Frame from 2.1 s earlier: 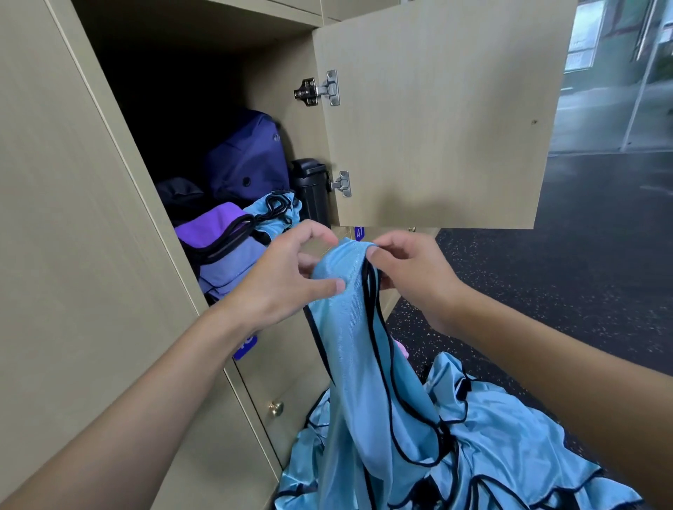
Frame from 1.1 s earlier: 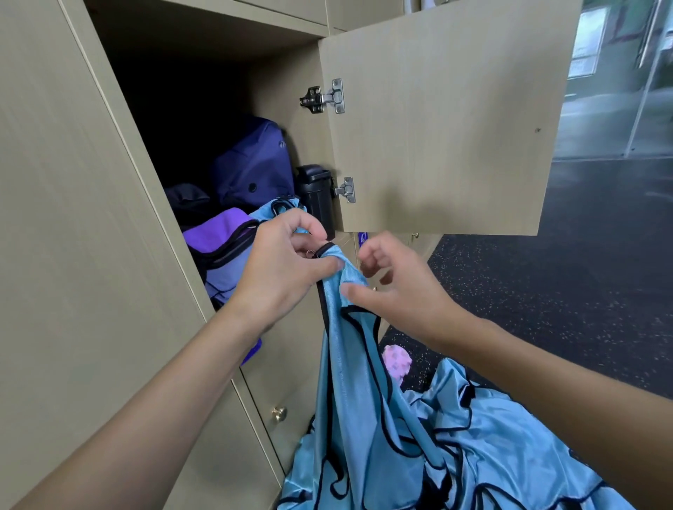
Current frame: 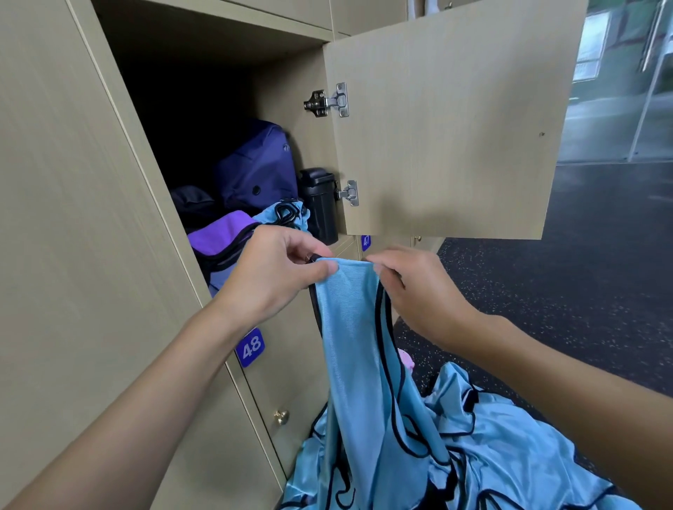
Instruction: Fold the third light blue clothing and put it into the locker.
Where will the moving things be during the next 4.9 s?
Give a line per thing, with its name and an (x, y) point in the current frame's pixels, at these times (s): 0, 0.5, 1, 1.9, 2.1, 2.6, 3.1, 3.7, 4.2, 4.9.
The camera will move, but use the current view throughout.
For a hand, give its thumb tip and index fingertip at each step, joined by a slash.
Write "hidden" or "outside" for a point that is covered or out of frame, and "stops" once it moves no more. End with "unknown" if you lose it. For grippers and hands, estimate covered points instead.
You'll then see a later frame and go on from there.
light blue vest with black trim: (373, 394) (373, 392) (370, 385) (362, 381) (352, 382) (369, 377) (379, 392) (367, 384) (336, 363) (336, 394)
left hand: (337, 265)/(333, 264) (332, 247)/(313, 274) (335, 259)/(331, 270) (340, 241)/(326, 265) (359, 245)/(345, 256) (305, 204)/(294, 233) (356, 308)/(348, 299) (362, 283)/(357, 291) (316, 240)/(311, 253) (338, 216)/(347, 253)
right hand: (386, 263)/(389, 285) (364, 270)/(363, 272) (356, 271)/(358, 256) (354, 270)/(353, 270) (355, 262)/(364, 284) (348, 287)/(367, 306) (358, 311)/(357, 310) (358, 291)/(384, 308) (375, 277)/(389, 297) (331, 316)/(326, 294)

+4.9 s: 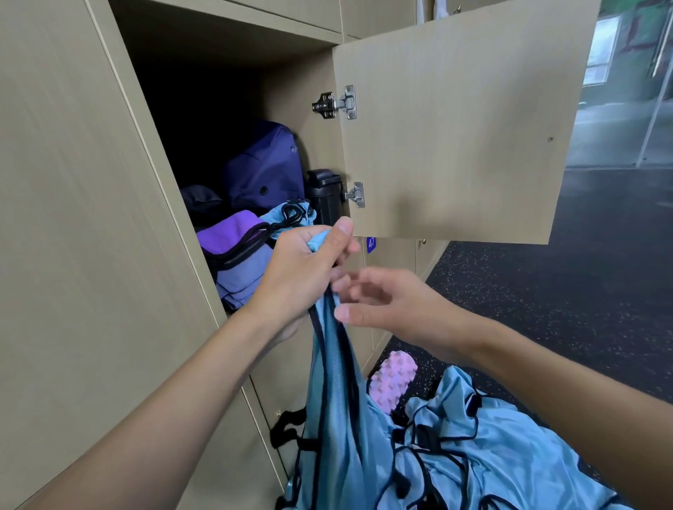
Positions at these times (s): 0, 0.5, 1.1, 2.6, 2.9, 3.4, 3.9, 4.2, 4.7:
light blue vest with black trim: (342, 394) (396, 386) (374, 406) (357, 369) (372, 389) (372, 376) (359, 367) (348, 371) (376, 378)
left hand: (347, 218)/(355, 254) (349, 255)/(351, 232) (338, 243)/(360, 241) (280, 181)/(271, 195) (378, 308)/(369, 288) (355, 275)/(345, 253) (366, 267)/(360, 277) (348, 268)/(347, 271) (369, 265)/(364, 282)
right hand: (337, 317)/(333, 295) (366, 276)/(357, 290) (350, 275)/(353, 273) (360, 312)/(377, 325) (364, 293)/(368, 308) (385, 275)/(382, 295) (368, 287)/(372, 277) (381, 277)/(388, 282) (387, 259)/(388, 257)

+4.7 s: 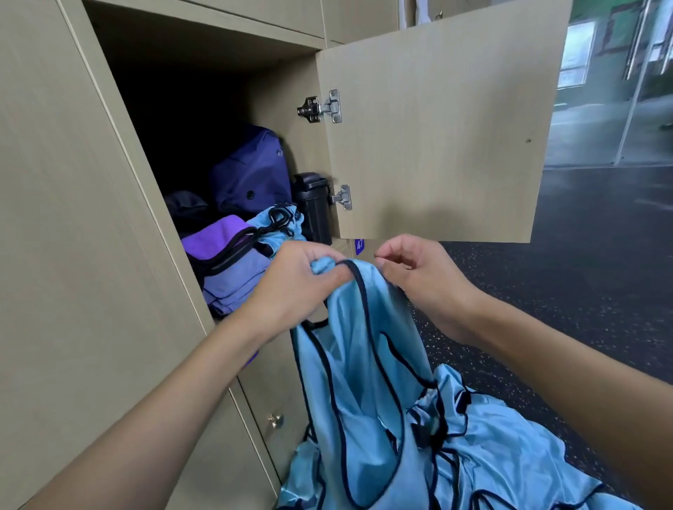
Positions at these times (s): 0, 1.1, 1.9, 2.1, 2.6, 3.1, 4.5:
light blue vest with black trim: (363, 379) (352, 371) (371, 393) (359, 377) (368, 387) (354, 375) (354, 371)
left hand: (354, 267)/(349, 284) (334, 232)/(327, 252) (378, 289)/(372, 283) (348, 248)/(343, 261) (385, 291)/(370, 275) (343, 244)/(343, 250) (357, 244)/(360, 251)
right hand: (372, 261)/(373, 259) (361, 272)/(374, 269) (362, 260)/(370, 265) (357, 272)/(368, 246) (380, 242)/(391, 228) (394, 242)/(386, 235) (372, 251)/(349, 247)

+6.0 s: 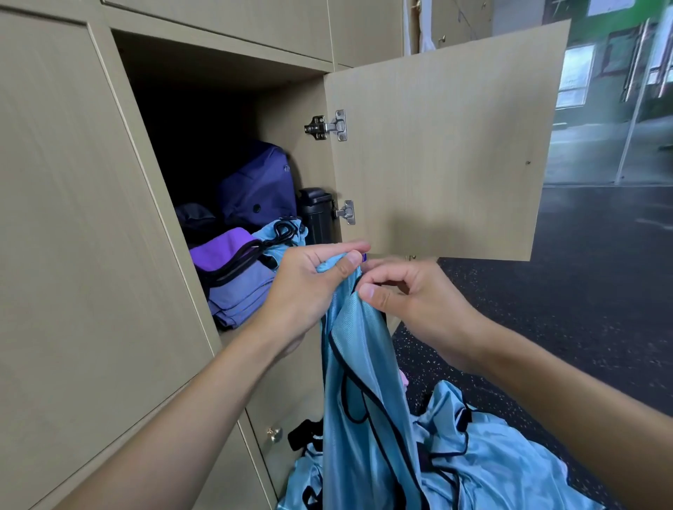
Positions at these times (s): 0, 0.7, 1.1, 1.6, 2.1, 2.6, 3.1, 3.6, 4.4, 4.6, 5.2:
light blue vest with black trim: (363, 389) (396, 361) (420, 335) (413, 341) (410, 340) (421, 329) (419, 341) (411, 341) (406, 375) (415, 369) (397, 370)
left hand: (358, 254)/(371, 241) (340, 257)/(366, 267) (402, 239)/(383, 234) (407, 249)/(400, 250) (362, 220)/(352, 223) (350, 198)/(334, 183) (363, 242)/(349, 211) (372, 234)/(336, 196) (387, 300)/(334, 221) (399, 316)/(342, 226) (392, 327)/(340, 242)
right hand: (357, 288)/(355, 298) (391, 234)/(388, 243) (394, 205)/(389, 214) (400, 210)/(396, 218) (403, 213)/(404, 221) (412, 196)/(409, 173) (423, 196)/(430, 183) (392, 241)/(423, 180) (390, 288)/(405, 204) (400, 267)/(434, 190) (387, 279)/(418, 206)

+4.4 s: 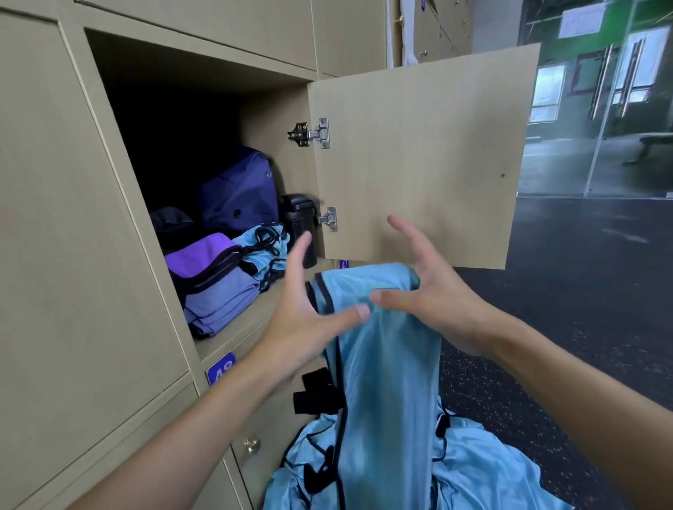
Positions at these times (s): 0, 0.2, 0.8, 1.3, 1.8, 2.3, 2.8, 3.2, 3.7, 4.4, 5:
light blue vest with black trim: (384, 384) (392, 378) (375, 378) (379, 371) (363, 367) (363, 396) (400, 387) (355, 364) (353, 351) (372, 359) (360, 375)
left hand: (366, 309)/(314, 229) (377, 325)/(322, 235) (371, 335)/(320, 250) (345, 280)/(311, 218) (315, 290)/(307, 234) (321, 287)/(312, 240) (378, 333)/(321, 250) (323, 280)/(310, 247) (319, 296)/(303, 252) (321, 292)/(292, 307) (348, 291)/(343, 282)
right hand: (369, 297)/(384, 214) (379, 275)/(412, 201) (366, 288)/(397, 216) (388, 266)/(428, 240) (382, 273)/(424, 234) (339, 325)/(361, 244) (357, 288)/(365, 268) (383, 307)/(405, 259) (377, 311)/(388, 266) (399, 277)/(415, 291) (365, 292)/(368, 304)

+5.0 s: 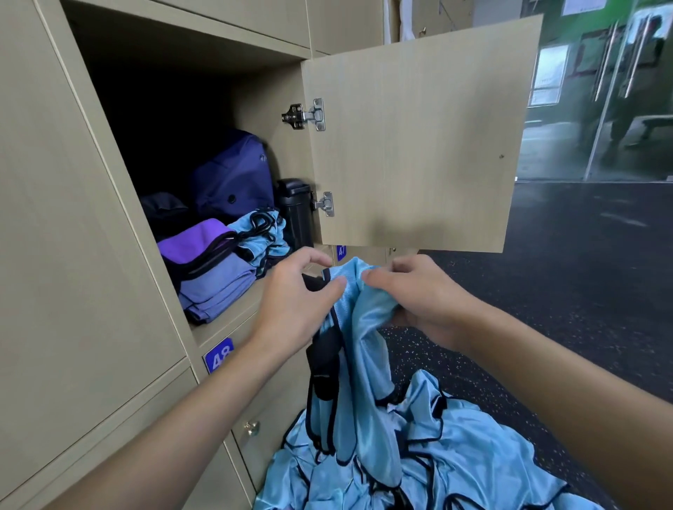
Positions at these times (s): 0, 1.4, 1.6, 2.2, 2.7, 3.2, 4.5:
light blue vest with black trim: (355, 358) (377, 329) (367, 330) (392, 326) (378, 315) (391, 307) (365, 258)
left hand: (343, 274)/(338, 265) (369, 300)/(362, 243) (353, 270)/(331, 235) (384, 309)/(355, 262) (355, 271)/(334, 240) (385, 328)/(375, 250) (368, 260)/(342, 241)
right hand: (361, 275)/(363, 287) (373, 257)/(395, 231) (359, 287)/(367, 242) (375, 284)/(368, 270) (367, 291)/(376, 242) (377, 264)/(402, 210) (381, 250)/(396, 217)

